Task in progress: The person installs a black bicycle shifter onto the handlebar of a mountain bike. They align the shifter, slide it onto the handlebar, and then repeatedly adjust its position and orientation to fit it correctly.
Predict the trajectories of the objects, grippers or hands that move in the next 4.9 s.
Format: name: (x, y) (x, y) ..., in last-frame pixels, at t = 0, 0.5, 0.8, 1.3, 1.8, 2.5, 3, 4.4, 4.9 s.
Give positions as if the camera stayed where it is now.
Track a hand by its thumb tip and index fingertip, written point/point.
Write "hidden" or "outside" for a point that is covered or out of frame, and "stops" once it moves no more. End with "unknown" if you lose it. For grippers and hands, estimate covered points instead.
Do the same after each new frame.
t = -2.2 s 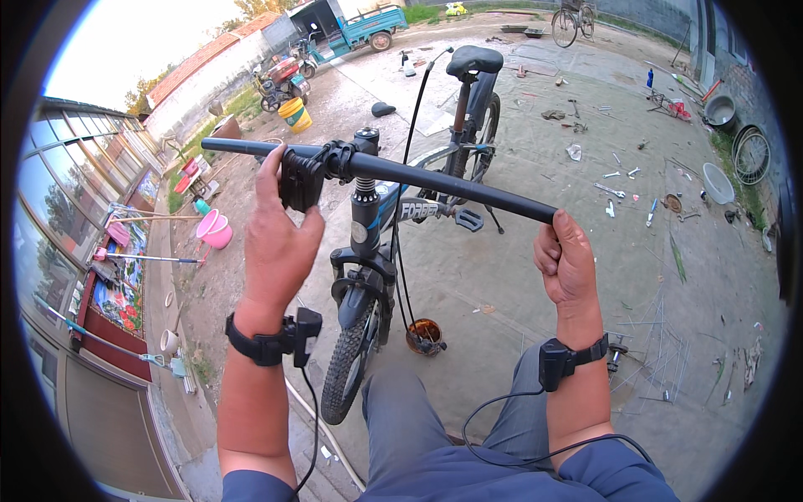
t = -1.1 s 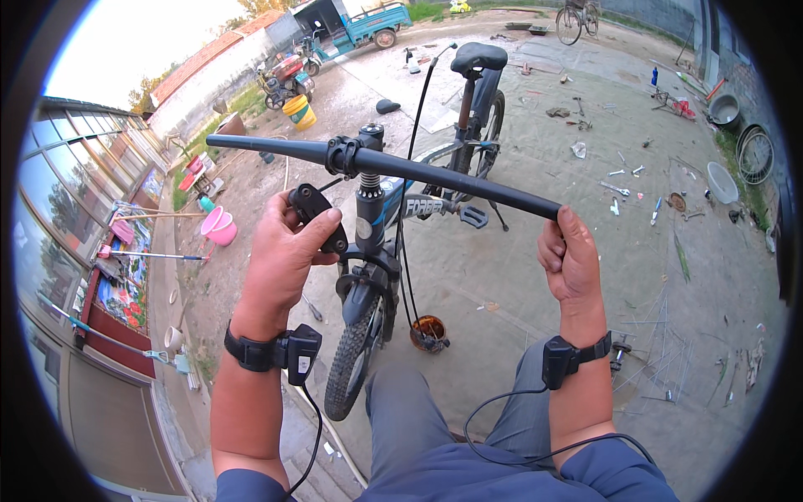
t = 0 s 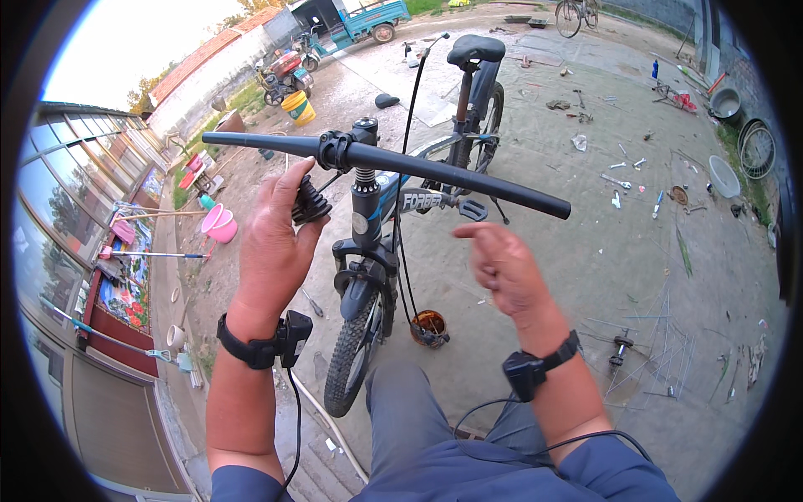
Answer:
black folding hex multi-tool: (309, 202) (305, 203) (317, 210) (315, 205) (312, 188) (299, 173) (357, 200) (303, 182) (304, 168)
left hand: (321, 220)/(313, 161) (328, 221)/(302, 170) (345, 217)/(306, 181) (340, 218)/(300, 162) (297, 199)/(326, 147) (305, 159)/(292, 156) (330, 215)/(347, 174) (294, 201)/(302, 151) (319, 173)/(285, 156)
right hand: (475, 229)/(455, 232) (342, 203)/(335, 208) (352, 204)/(343, 212) (374, 202)/(360, 214) (314, 199)/(314, 199) (308, 206)/(302, 202) (397, 174)/(377, 197) (320, 193)/(313, 215) (320, 204)/(313, 217)

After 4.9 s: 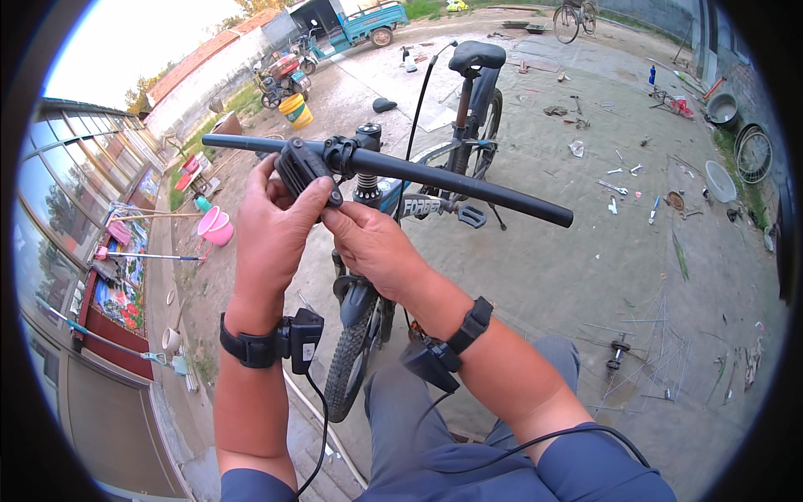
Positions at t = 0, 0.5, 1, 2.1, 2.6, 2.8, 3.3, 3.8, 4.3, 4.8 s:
black folding hex multi-tool: (307, 173) (353, 215) (332, 218) (330, 173) (348, 207) (341, 217) (316, 206) (331, 174) (348, 209) (321, 210)
left hand: (323, 179)/(287, 160) (325, 230)/(357, 189) (344, 251)/(332, 224) (333, 166)/(303, 120) (350, 233)/(304, 190) (347, 247)/(345, 231) (286, 213)/(290, 200) (328, 165)/(317, 115) (352, 231)/(309, 194) (294, 217)/(303, 215)
right hand: (323, 210)/(315, 223) (378, 195)/(362, 214) (359, 221)/(342, 219) (382, 178)/(348, 204) (395, 203)/(377, 232) (375, 231)/(357, 232) (364, 239)/(348, 229) (376, 184)/(350, 206) (393, 206)/(372, 225) (353, 229)/(345, 217)

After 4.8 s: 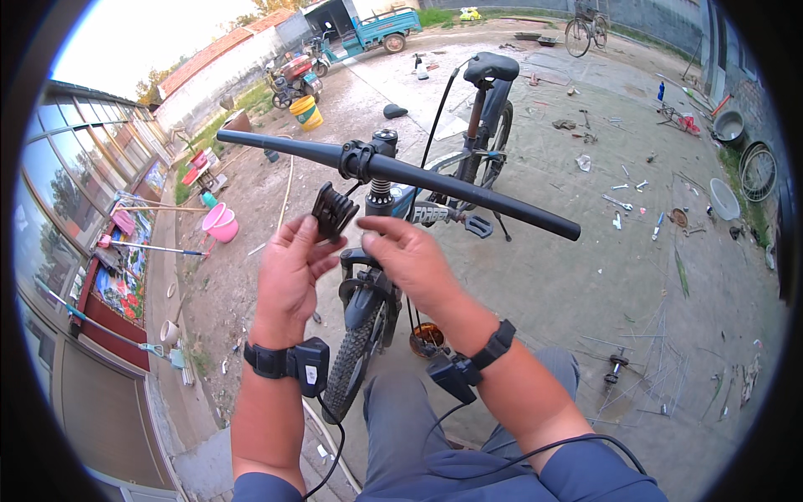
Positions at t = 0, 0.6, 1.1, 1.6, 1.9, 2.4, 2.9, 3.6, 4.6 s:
black folding hex multi-tool: (334, 212) (344, 167) (337, 214) (318, 198) (335, 181) (362, 240) (332, 254) (433, 282) (382, 290)
left hand: (307, 218)/(316, 216) (368, 162)/(348, 129) (375, 264)/(389, 247) (319, 218)/(328, 207) (338, 166)/(331, 154) (368, 255)/(376, 218) (315, 247)/(323, 235) (415, 275)/(423, 263) (398, 283)/(376, 274)
right hand: (365, 233)/(358, 220) (547, 194)/(509, 187) (544, 192)/(509, 190) (543, 193)/(509, 190) (542, 192)/(508, 191) (542, 194)/(507, 192) (513, 206)/(484, 203) (445, 251)/(440, 267) (450, 236)/(440, 261)

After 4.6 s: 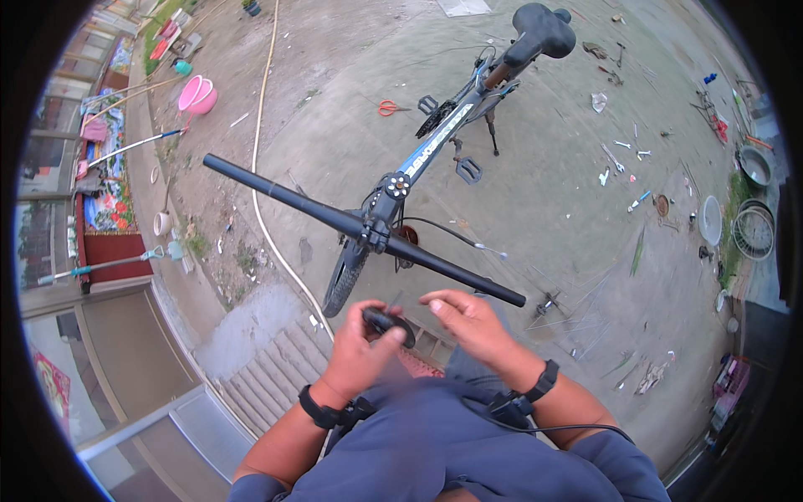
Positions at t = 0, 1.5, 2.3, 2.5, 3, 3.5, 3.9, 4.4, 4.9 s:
black folding hex multi-tool: (388, 328) (375, 286) (374, 284) (373, 282) (380, 279) (361, 277) (356, 270) (352, 255) (344, 275)
black mountain bike handlebar: (375, 235) (391, 243) (393, 243) (393, 243) (395, 245) (393, 244) (384, 238) stops
left hand: (398, 330)/(382, 304) (347, 279)/(374, 272) (346, 275)/(375, 270) (345, 274)/(374, 269) (362, 273)/(373, 268) (370, 290)/(347, 250) (363, 287)/(360, 251) (361, 289)/(359, 248) (325, 278)/(340, 275)
right hand: (436, 302)/(426, 301) (459, 295)/(477, 286) (455, 297)/(477, 291) (457, 295)/(477, 288) (458, 297)/(478, 289) (445, 298)/(457, 266) (366, 294)/(386, 291) (367, 295)/(383, 276) (364, 294)/(371, 276)

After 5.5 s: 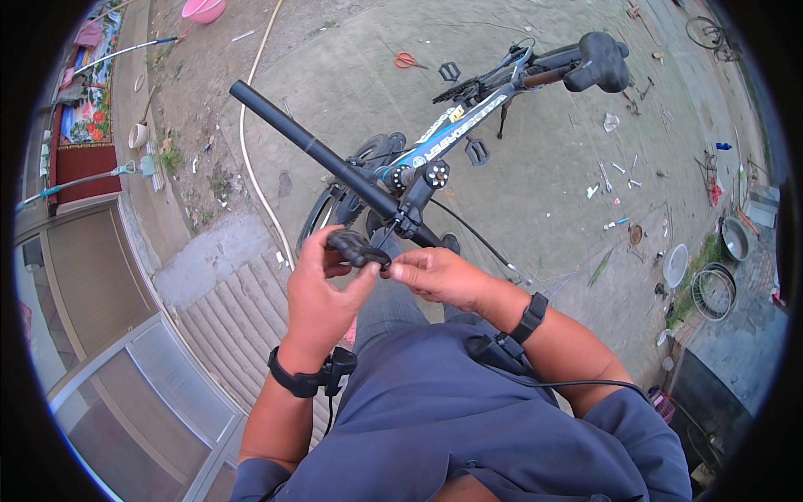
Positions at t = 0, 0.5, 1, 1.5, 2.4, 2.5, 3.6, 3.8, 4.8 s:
black folding hex multi-tool: (359, 251) (382, 269) (383, 271) (371, 275) (363, 278) (364, 278) (351, 275) (359, 277) (357, 273)
left hand: (371, 267)/(344, 233) (387, 295)/(359, 249) (390, 279)/(368, 239) (386, 293)/(362, 242) (358, 280)/(361, 265) (345, 275)/(370, 278) (355, 291)/(341, 265) (327, 278)/(372, 280) (356, 290)/(347, 267)
right hand: (390, 265)/(383, 273) (394, 250)/(406, 273) (398, 252)/(377, 245) (390, 236)/(376, 242) (379, 249)/(371, 253) (379, 248)/(370, 253) (368, 252)/(361, 267) (371, 254)/(367, 268) (381, 259)/(360, 252)

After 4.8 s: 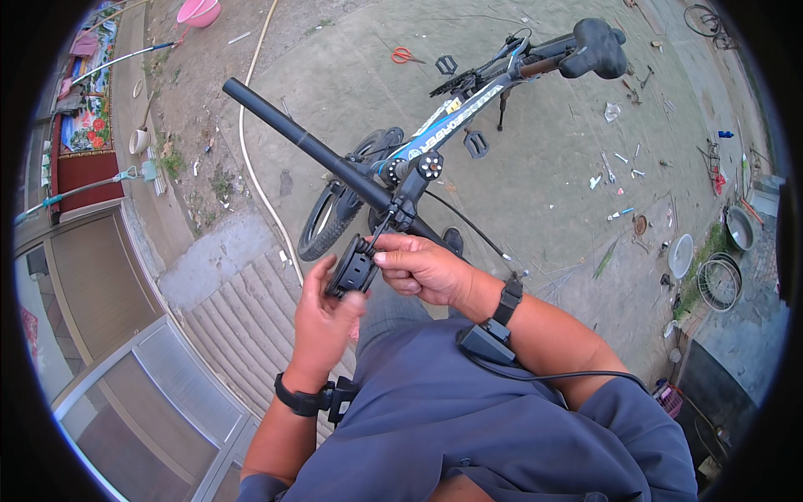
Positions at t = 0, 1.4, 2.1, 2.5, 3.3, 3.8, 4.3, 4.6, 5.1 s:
black folding hex multi-tool: (354, 267) (353, 268) (349, 263) (342, 260) (333, 276) (356, 273) (364, 268) (364, 267) (371, 273)
black mountain bike handlebar: (400, 212) (400, 212) (400, 212) (392, 208) (402, 206) (416, 204) stops
left hand: (352, 285)/(344, 262) (358, 289)/(330, 255) (341, 277)/(346, 261) (338, 275)/(334, 254) (335, 290)/(329, 272) (351, 283)/(360, 277) (356, 274)/(368, 270) (354, 272)/(369, 271) (378, 285)/(372, 269)
right hand: (377, 253)/(357, 246) (380, 254)/(359, 248) (419, 280)/(407, 267) (454, 268)/(455, 247) (444, 258)/(451, 234) (428, 230)/(433, 210) (424, 228)/(427, 211) stops

